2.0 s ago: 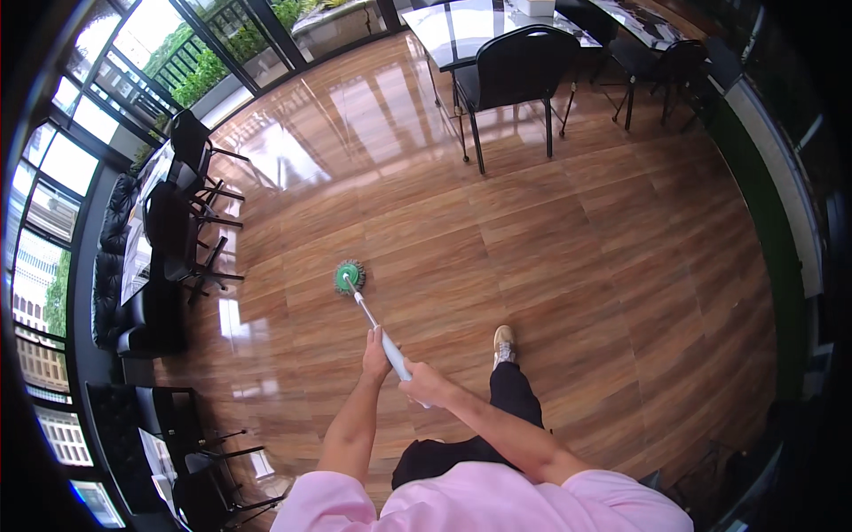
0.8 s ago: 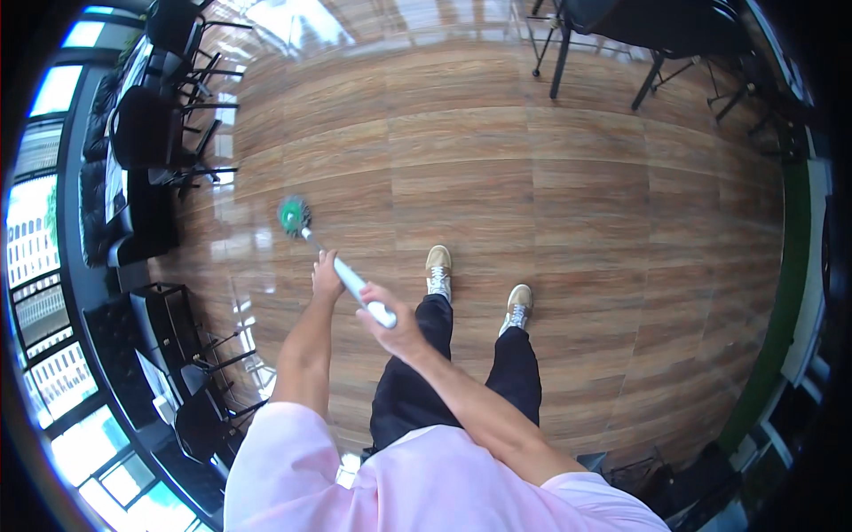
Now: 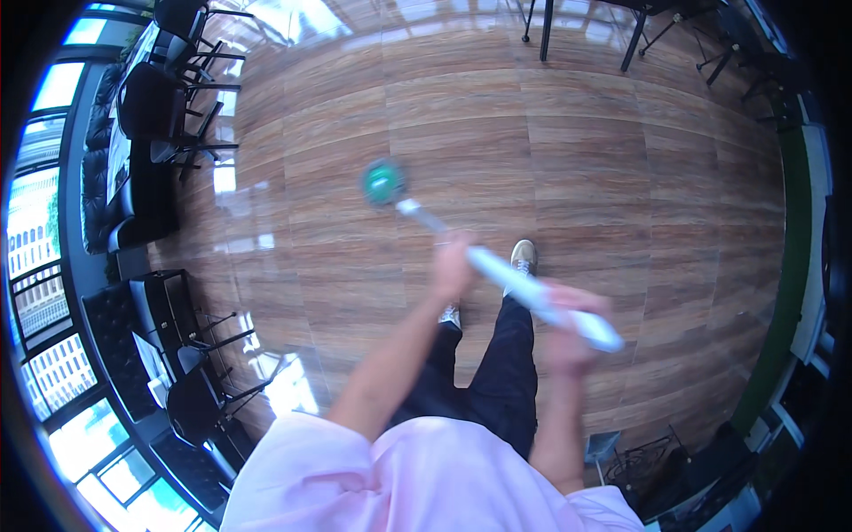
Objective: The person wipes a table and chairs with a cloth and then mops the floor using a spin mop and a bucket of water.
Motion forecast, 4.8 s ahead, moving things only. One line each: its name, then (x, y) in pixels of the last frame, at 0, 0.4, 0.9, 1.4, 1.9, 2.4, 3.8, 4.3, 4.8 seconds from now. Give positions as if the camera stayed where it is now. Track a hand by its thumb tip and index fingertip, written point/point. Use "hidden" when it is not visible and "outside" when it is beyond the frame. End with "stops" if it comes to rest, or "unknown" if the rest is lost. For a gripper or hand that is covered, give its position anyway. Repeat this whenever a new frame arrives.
spin mop with green head and white handle: (450, 235) (464, 293) (423, 348) (530, 402) (458, 444) (493, 468) (511, 517) (505, 519) (434, 530)
left hand: (480, 258)/(478, 248) (498, 303)/(499, 300) (460, 352)/(455, 348) (551, 400)/(554, 399) (472, 428)/(474, 423) (516, 473)/(519, 470) (520, 508)/(524, 507) (512, 508)/(515, 506) (444, 512)/(445, 511)
right hand: (565, 308)/(571, 303) (573, 396)/(578, 386) (506, 434)/(513, 433) (598, 490)/(602, 486) (513, 503)/(519, 502) outside outside outside outside

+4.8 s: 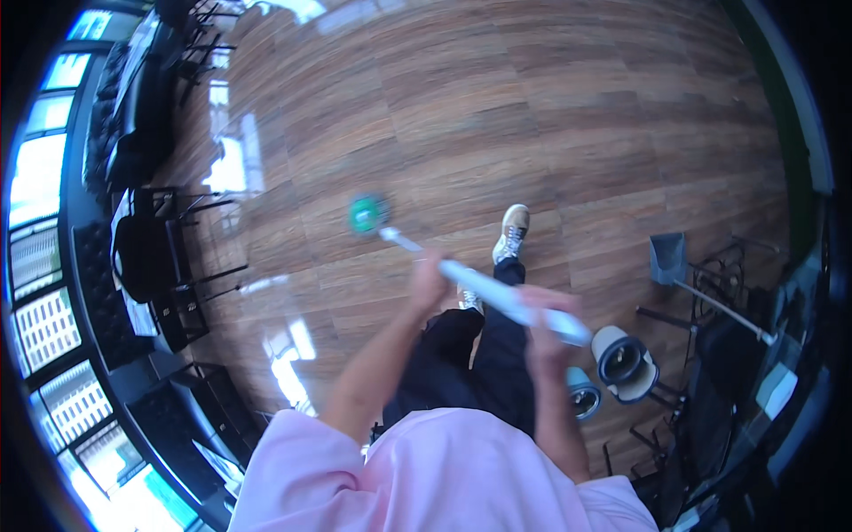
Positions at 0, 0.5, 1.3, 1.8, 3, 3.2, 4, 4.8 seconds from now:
spin mop with green head and white handle: (427, 258) (600, 315) (575, 392) (492, 444) (442, 485) (517, 503) outside outside
light blue spin mop bucket: (578, 395) (578, 395) (578, 395) (578, 395) (578, 395) (578, 395) (578, 395) (543, 519)
left hand: (454, 271)/(456, 263) (610, 334)/(616, 326) (580, 382)/(585, 377) (503, 429)/(507, 423) (433, 455)/(434, 449) (512, 476)/(514, 472) (475, 507)/(479, 504) outside
right hand: (539, 312)/(546, 305) (694, 439)/(689, 431) (659, 463)/(654, 457) (564, 507)/(562, 503) (477, 526)/(480, 524) outside outside outside

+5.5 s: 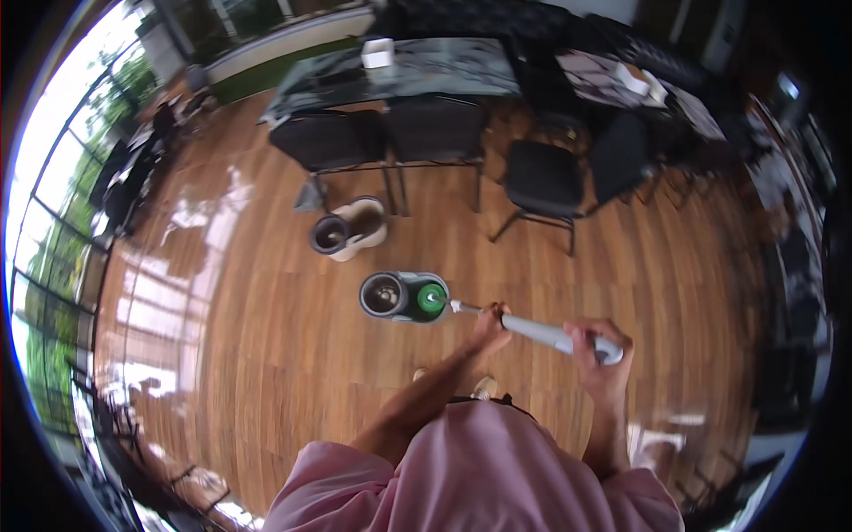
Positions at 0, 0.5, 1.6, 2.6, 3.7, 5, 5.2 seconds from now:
spin mop with green head and white handle: (493, 317) (574, 319) (624, 225) (594, 194) (579, 186) (632, 285) (650, 274)
light blue spin mop bucket: (405, 297) (493, 292) (542, 282) (536, 288) stops
left hand: (510, 321)/(509, 320) (570, 329)/(570, 322) (625, 256)/(614, 236) (491, 431)/(491, 432) (392, 325)/(388, 326) (380, 353)/(374, 354) (379, 367)/(373, 369)
right hand: (579, 331)/(576, 330) (622, 342)/(628, 340) (659, 166)/(667, 167) (612, 155)/(614, 157) (594, 177)/(599, 181) (673, 282)/(672, 285) (695, 270)/(693, 275)

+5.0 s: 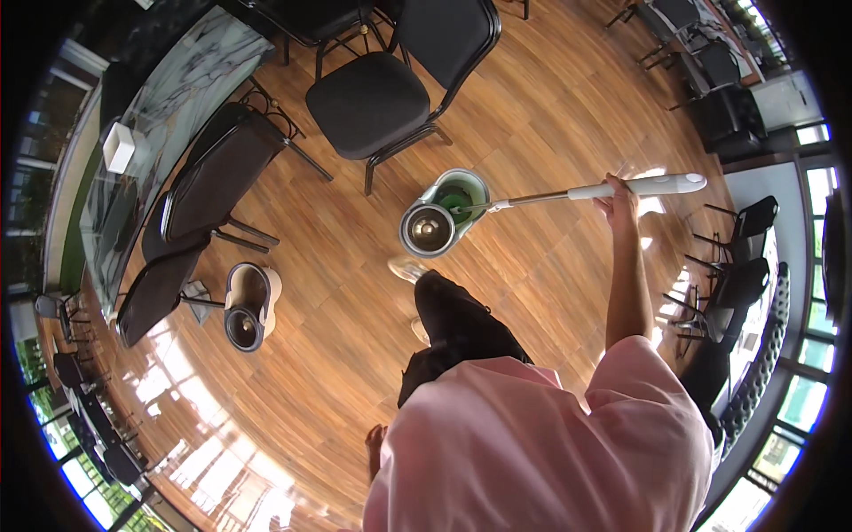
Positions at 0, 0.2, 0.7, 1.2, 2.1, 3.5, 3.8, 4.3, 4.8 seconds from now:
spin mop with green head and white handle: (559, 196) (580, 187) (634, 160) (597, 183) (634, 141) (609, 143) (582, 165) (487, 154) (451, 187)
left hand: (383, 419)/(380, 423) (393, 427)/(391, 432) (434, 341)/(427, 335) (510, 293)/(501, 286) (618, 116)/(613, 112) (575, 105)/(573, 96) (523, 103)/(497, 90) (496, 144)/(463, 138) (466, 167)/(452, 164)
right hand: (609, 171)/(607, 173) (638, 161)/(636, 162) (708, 114)/(694, 117) (646, 144)/(634, 147) (550, 147)/(529, 140) (603, 99)/(548, 88) (578, 162)/(526, 132) (491, 178)/(492, 155) (443, 205)/(443, 195)

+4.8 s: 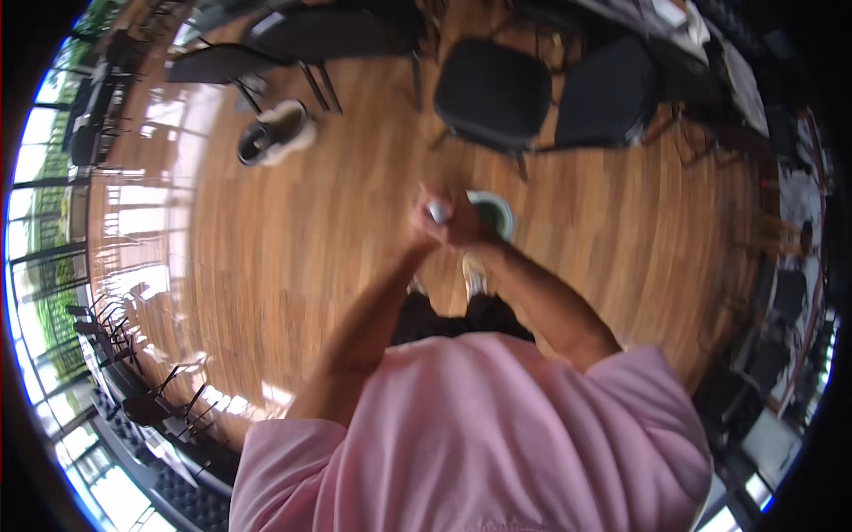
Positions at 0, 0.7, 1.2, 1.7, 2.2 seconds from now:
spin mop with green head and white handle: (438, 214) (449, 245) (456, 249) (456, 267) (458, 270)
left hand: (467, 214)/(459, 201) (467, 242)/(463, 229) (477, 249)/(473, 234) (491, 256)/(487, 236) (491, 257)/(493, 245)
right hand: (417, 219)/(427, 213) (427, 248)/(434, 243) (440, 254)/(447, 251) (453, 269)/(461, 265) (463, 277)/(471, 274)

